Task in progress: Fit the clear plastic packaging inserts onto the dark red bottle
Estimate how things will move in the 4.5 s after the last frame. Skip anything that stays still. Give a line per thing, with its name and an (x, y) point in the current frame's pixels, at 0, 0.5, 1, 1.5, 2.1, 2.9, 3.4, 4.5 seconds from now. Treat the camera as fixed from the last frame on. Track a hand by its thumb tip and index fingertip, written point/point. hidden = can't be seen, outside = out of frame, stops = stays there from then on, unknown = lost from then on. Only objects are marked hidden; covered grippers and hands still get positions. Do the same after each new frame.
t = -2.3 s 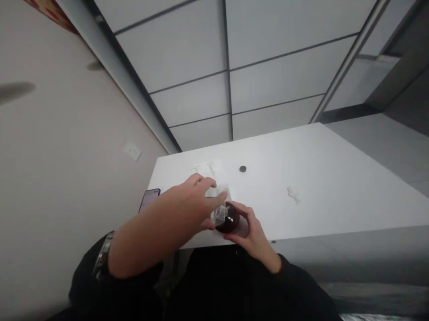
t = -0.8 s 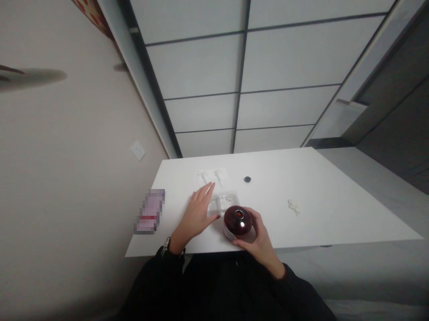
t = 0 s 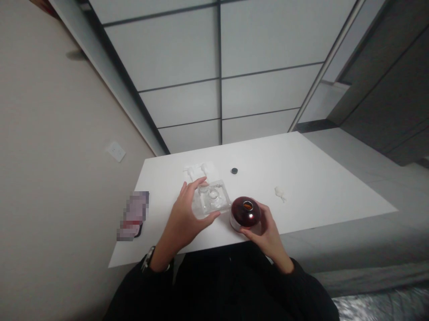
dark red round bottle: (245, 214) (238, 217) (227, 221) stops
clear square plastic bottle: (212, 198) (208, 231) (197, 226) (194, 222) (196, 217) (199, 215) stops
left hand: (215, 210)/(205, 180) (212, 251)/(197, 213) (201, 240)/(192, 204) (203, 234)/(199, 197) (202, 233)/(204, 194) (206, 234)/(209, 193) (206, 229)/(210, 193) (205, 227)/(211, 193)
right hand: (239, 228)/(249, 202) (233, 234)/(239, 203) (225, 239)/(227, 203) (226, 239)/(229, 202) (227, 240)/(229, 207) stops

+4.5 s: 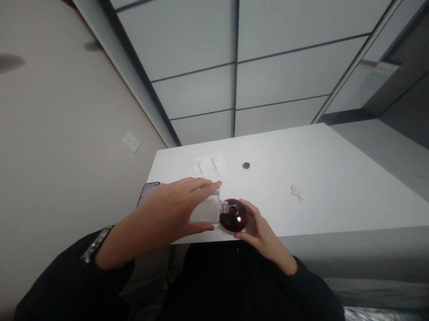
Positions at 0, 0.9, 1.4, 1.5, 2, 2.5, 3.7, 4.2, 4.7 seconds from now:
clear square plastic bottle: (207, 209) (209, 209) (211, 208) (211, 208) (213, 209) (215, 209) (217, 209) stops
left hand: (212, 222)/(220, 187) (208, 224)/(219, 186) (207, 223)/(222, 188) (207, 223)/(222, 187) (209, 223)/(225, 187) (210, 222)/(226, 188) (214, 224)/(222, 194) stops

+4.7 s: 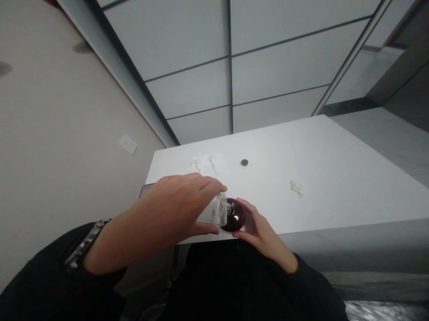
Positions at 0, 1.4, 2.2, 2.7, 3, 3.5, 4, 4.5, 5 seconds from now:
clear square plastic bottle: (214, 210) (221, 212) (228, 211) (230, 212) (232, 212) (235, 213) (239, 214) (245, 220) hidden
left hand: (213, 225)/(219, 197) (219, 225)/(227, 196) (227, 224)/(232, 196) (227, 225)/(229, 199) (231, 222)/(229, 199) (234, 220)/(230, 203) (234, 226)/(233, 202) (238, 212)/(233, 206) (235, 209)/(231, 209)

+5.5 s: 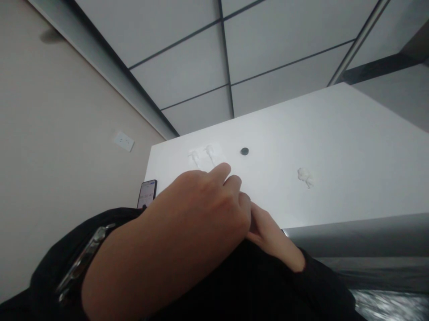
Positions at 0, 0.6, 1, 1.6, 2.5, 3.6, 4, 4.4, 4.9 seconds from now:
clear square plastic bottle: hidden hidden hidden (205, 219) (234, 288) (254, 203) (238, 206) (224, 211) (209, 219)
left hand: (229, 215)/(223, 219) (230, 211)/(224, 217) (230, 212)/(224, 218) (212, 237)/(220, 202) outside/(199, 251) (247, 232)/(225, 197) stops

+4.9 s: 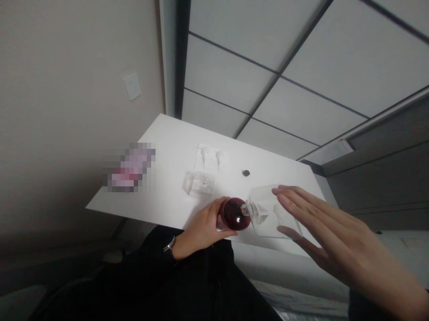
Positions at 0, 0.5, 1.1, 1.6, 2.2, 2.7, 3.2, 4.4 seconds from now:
dark red round bottle: (234, 214) (233, 214) (232, 214) (233, 214) (234, 215) (234, 215) (236, 211) (268, 192)
clear square plastic bottle: (271, 211) (263, 212) (253, 213) (250, 213) (256, 213) (276, 213) (267, 222) (252, 226)
left hand: (237, 234)/(232, 200) (237, 234)/(233, 200) (237, 235)/(233, 201) (237, 233)/(233, 201) (236, 234)/(231, 201) (235, 234)/(230, 200) (236, 224)/(227, 198) (251, 192)/(268, 180)
right hand: (286, 222)/(279, 197) (290, 223)/(266, 200) (284, 220)/(247, 195) (283, 217)/(239, 190) (279, 219)/(248, 188) (279, 224)/(289, 195) (260, 231)/(271, 213) (249, 234)/(258, 216)

